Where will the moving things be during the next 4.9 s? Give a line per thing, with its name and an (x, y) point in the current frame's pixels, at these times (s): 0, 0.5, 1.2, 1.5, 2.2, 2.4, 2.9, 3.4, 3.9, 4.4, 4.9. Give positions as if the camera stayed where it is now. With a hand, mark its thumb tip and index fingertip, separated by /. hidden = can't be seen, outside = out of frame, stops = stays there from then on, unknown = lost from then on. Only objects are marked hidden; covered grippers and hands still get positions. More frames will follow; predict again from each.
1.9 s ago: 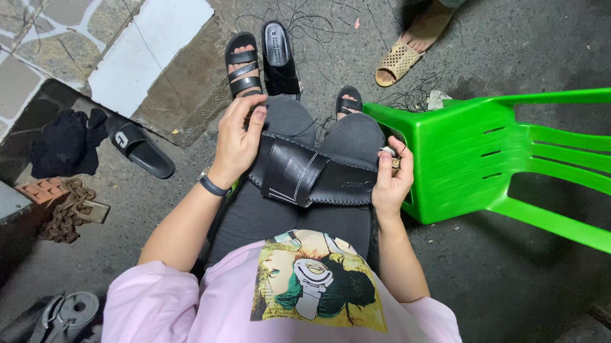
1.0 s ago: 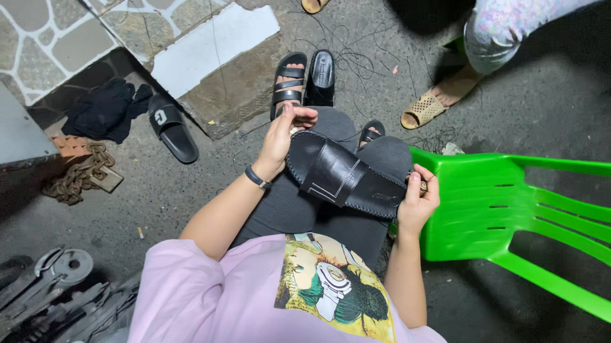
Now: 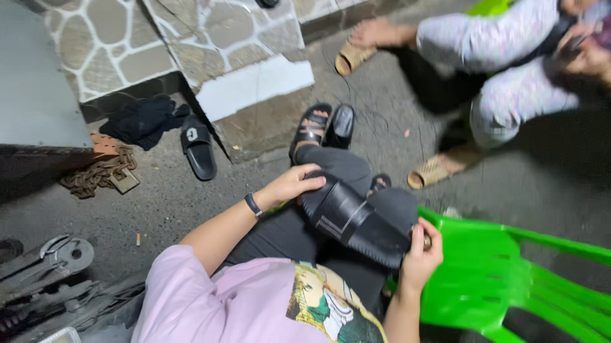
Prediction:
black leather slide sandal: (353, 219) (312, 149) (252, 125) outside outside stops
wooden-handled stitching awl: (426, 243) (428, 231) (392, 241) (394, 243) (381, 254) (373, 230) (365, 195) (368, 192) (368, 192) (369, 182) (368, 197)
left hand: (325, 180)/(327, 180) (256, 147)/(267, 148) (238, 126)/(241, 125) (281, 68)/(268, 34) (358, 181)/(363, 153) (347, 147)/(352, 136) (334, 20)/(332, 21) (336, 2)/outside (346, 9)/(331, 7) outside outside
right hand: (419, 228)/(421, 222) (418, 220)/(438, 210) (381, 233)/(381, 222) (383, 234)/(382, 223) (393, 233)/(392, 222) (383, 207)/(381, 198) (365, 176)/(361, 172) (357, 190)/(352, 188) (357, 187)/(352, 187) (356, 179)/(351, 177) (363, 176)/(361, 173)

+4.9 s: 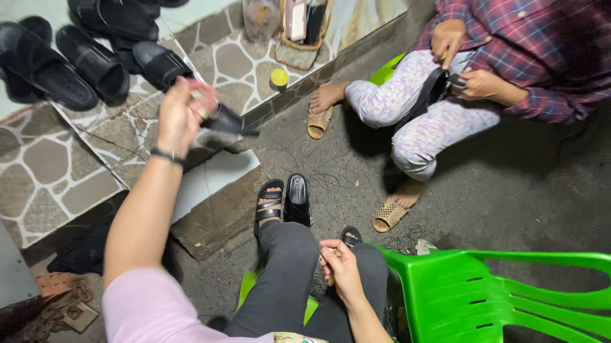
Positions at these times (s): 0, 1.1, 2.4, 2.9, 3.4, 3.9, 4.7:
black leather slide sandal: (222, 120) (343, 303) (342, 318) (335, 317) (339, 321) (335, 314) (335, 313)
wooden-handled stitching awl: (332, 269) outside outside outside outside outside (350, 338)
left hand: (182, 79)/(202, 85) outside outside/(356, 292) (316, 338)/(306, 320) outside (292, 313)/(300, 277) outside/(352, 286)
right hand: (322, 250)/(320, 246) (362, 337)/(371, 310) outside/(358, 328) outside outside outside/(353, 342) outside

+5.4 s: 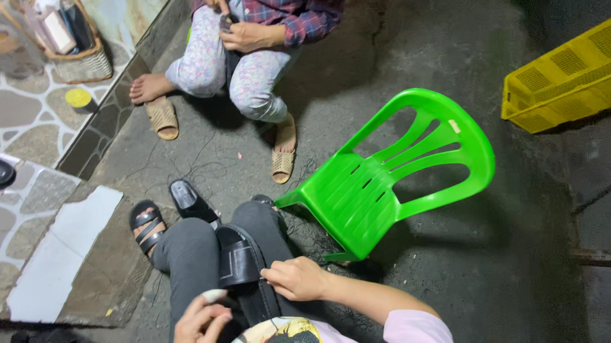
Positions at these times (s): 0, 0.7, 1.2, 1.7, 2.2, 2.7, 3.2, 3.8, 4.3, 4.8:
wooden-handled stitching awl: hidden hidden hidden (289, 298) (433, 235) (278, 280) hidden hidden hidden hidden
left hand: (230, 314)/(231, 313) (255, 303)/(245, 296) (256, 302)/(249, 299) (248, 320)/(250, 298) (96, 342)/(107, 310) (220, 304)/(231, 315) (221, 292)/(206, 249) (263, 303)/(253, 239) (266, 302)/(254, 241) (245, 286)/(234, 246)
right hand: (273, 285)/(264, 274) (273, 283)/(263, 273) (288, 289)/(264, 282) (273, 299)/(271, 305) (440, 234)/(446, 242) (269, 276)/(256, 268) (278, 278)/(261, 272) (283, 274)/(264, 273) (283, 279)/(265, 272) (272, 279)/(265, 272)

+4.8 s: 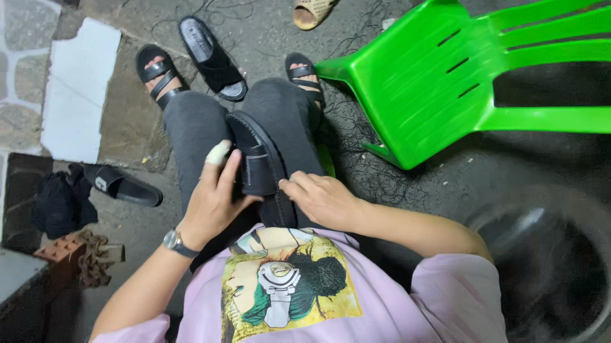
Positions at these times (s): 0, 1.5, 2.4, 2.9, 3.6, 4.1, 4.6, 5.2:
wooden-handled stitching awl: hidden (310, 219) (297, 206) (290, 199) (295, 189) (297, 182) (296, 183) (288, 184)
left hand: (258, 195)/(242, 154) (270, 219)/(270, 196) (206, 196)/(191, 186) (198, 186)/(212, 200) (279, 214)/(260, 143) (243, 192)/(243, 169) (259, 196)/(273, 169) (243, 226)/(252, 222)
right hand: (289, 195)/(282, 184) (293, 222)/(286, 224) (372, 153)/(374, 144) (282, 187)/(264, 176) (291, 194)/(282, 184) (298, 189)/(296, 180) (300, 189)/(305, 187) (289, 188)/(293, 184)

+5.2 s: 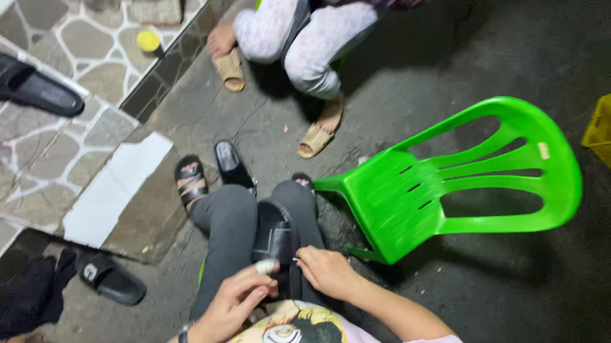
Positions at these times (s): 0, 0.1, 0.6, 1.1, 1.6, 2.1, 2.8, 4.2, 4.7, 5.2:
black leather slide sandal: (275, 246) (275, 245) (274, 246) (278, 248) (275, 248) (277, 249) (275, 249) (238, 273) (207, 246) (208, 209)
wooden-handled stitching awl: (298, 260) (297, 262) hidden hidden hidden (304, 268) (461, 255) (369, 272) (267, 191) (236, 154)
left hand: (266, 287)/(272, 285) (266, 289)/(280, 284) (281, 276)/(276, 270) (273, 296)/(285, 277) (275, 285)/(266, 236) (265, 266)/(254, 255) (130, 264)/(123, 236) (229, 281)/(223, 236) (205, 260)/(200, 219) (216, 218)/(213, 198)
right hand: (299, 263)/(302, 261) (297, 265)/(300, 262) (300, 267)/(294, 256) (322, 294)/(302, 278) (328, 269)/(325, 254) (304, 267)/(300, 259) (487, 264)/(494, 256) (350, 266)/(352, 252) (252, 190)/(247, 185) (224, 155)/(221, 154)

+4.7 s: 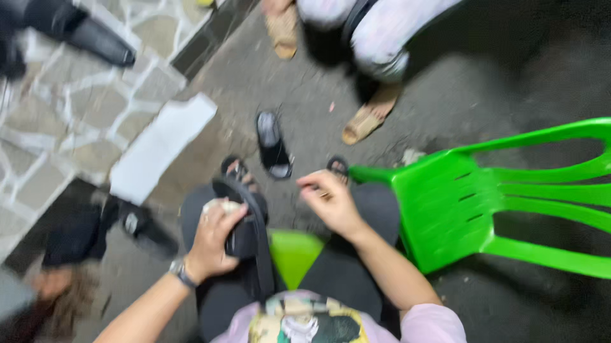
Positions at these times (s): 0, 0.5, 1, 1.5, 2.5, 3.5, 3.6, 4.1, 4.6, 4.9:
black leather slide sandal: (248, 233) (249, 188) (275, 202) (295, 209) (317, 205) (297, 154) (294, 152) (290, 164) (281, 167) (304, 189)
wooden-handled stitching awl: (321, 193) (287, 141) (328, 171) (388, 212) (393, 203) (320, 135) (319, 137) hidden hidden hidden
left hand: (246, 250)/(247, 210) (257, 202)/(254, 178) (290, 211)/(286, 179) (290, 221)/(298, 155) (317, 216)/(308, 149) (296, 128)/(289, 110) (294, 128)/(285, 110) (279, 149)/(271, 115) (266, 164)/(253, 124) (299, 185)/(293, 144)
right hand: (305, 190)/(300, 184) (275, 140)/(272, 139) (317, 166)/(315, 164) (377, 226)/(382, 219) (389, 217)/(388, 209) (305, 131)/(309, 132) (302, 134)/(307, 136) (296, 141)/(300, 140) (282, 136)/(286, 147) (280, 147)/(280, 149)

